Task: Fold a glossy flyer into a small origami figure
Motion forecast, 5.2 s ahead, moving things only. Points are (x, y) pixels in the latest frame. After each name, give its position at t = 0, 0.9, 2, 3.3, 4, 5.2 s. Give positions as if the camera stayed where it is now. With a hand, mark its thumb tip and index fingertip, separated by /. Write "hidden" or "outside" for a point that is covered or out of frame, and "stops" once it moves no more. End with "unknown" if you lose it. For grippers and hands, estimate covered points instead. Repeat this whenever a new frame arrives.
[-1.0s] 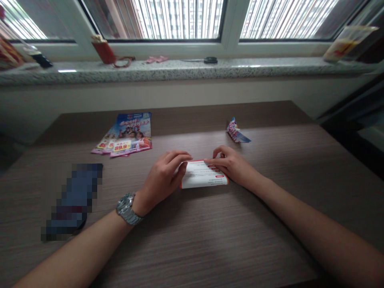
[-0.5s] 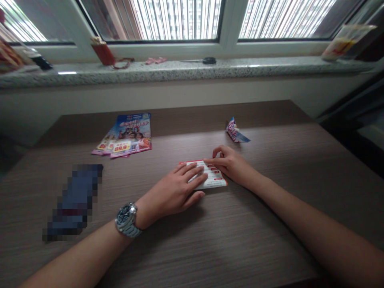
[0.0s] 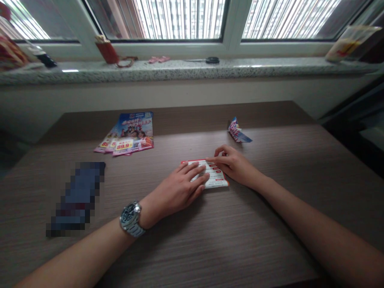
left hand: (203, 188)/(211, 177) (203, 188)/(211, 177) (203, 189)/(210, 177) (190, 189)/(201, 170) (193, 188)/(199, 166) (190, 176)/(201, 169)
right hand: (216, 162)/(205, 162) (210, 185)/(213, 178) (227, 184)/(220, 173) (213, 187)/(206, 168) (215, 180)/(207, 170) (218, 172)/(210, 165)

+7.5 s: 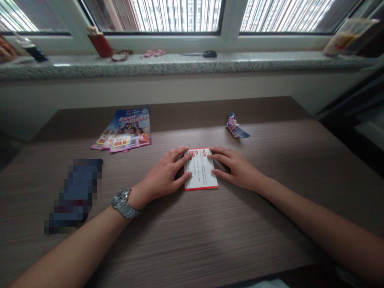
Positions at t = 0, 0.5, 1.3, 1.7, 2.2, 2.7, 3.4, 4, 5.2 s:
left hand: (190, 174)/(195, 154) (198, 187)/(210, 177) (203, 197)/(215, 183) (202, 195)/(213, 179) (191, 177)/(204, 169) (188, 175)/(203, 168) (197, 184)/(207, 173) (196, 184)/(204, 172) (197, 181)/(206, 175)
right hand: (214, 171)/(207, 158) (214, 171)/(207, 159) (212, 148)/(213, 150) (212, 149)/(213, 150) (214, 172)/(217, 173) (215, 183)/(219, 182) (213, 170)/(206, 162) (213, 173)/(205, 164) (215, 174)/(209, 172)

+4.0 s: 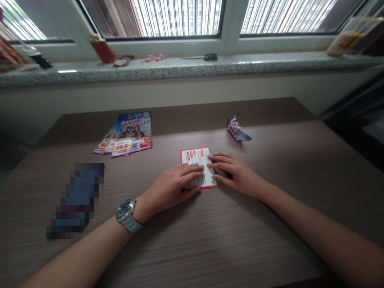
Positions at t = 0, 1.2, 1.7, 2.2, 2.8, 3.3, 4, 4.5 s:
left hand: (198, 189)/(206, 177) (199, 185)/(207, 180) (193, 177)/(195, 177) (193, 175)/(196, 174) (191, 173)/(193, 166) (193, 171)/(199, 158) (195, 178)/(201, 166) (196, 174)/(201, 169)
right hand: (215, 177)/(207, 168) (217, 179)/(210, 176) (218, 178)/(214, 175) (218, 171)/(217, 172) (217, 168)/(217, 171) (215, 167)/(219, 171) (214, 168)/(211, 159) (213, 171)/(214, 163)

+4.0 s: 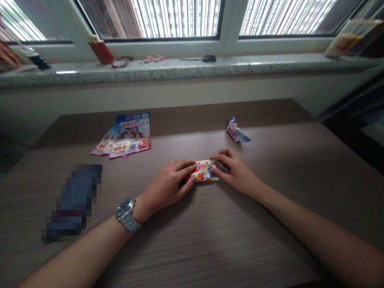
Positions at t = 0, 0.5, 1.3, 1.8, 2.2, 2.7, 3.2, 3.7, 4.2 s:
left hand: (193, 180)/(199, 168) (195, 176)/(200, 170) (195, 176)/(199, 168) (192, 172)/(197, 167) (192, 173)/(198, 168) (193, 173)/(198, 168) stops
right hand: (213, 169)/(210, 160) (212, 173)/(212, 165) (212, 174)/(209, 167) (213, 170)/(210, 164) (212, 170)/(212, 165) (214, 168)/(212, 166) (214, 169)/(211, 167) (214, 169)/(210, 169) (211, 169)/(208, 171)

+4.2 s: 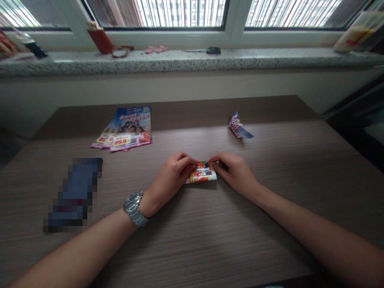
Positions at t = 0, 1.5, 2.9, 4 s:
left hand: (196, 166)/(199, 165) (197, 168)/(202, 165) (202, 193)/(216, 178) (203, 192)/(214, 177)

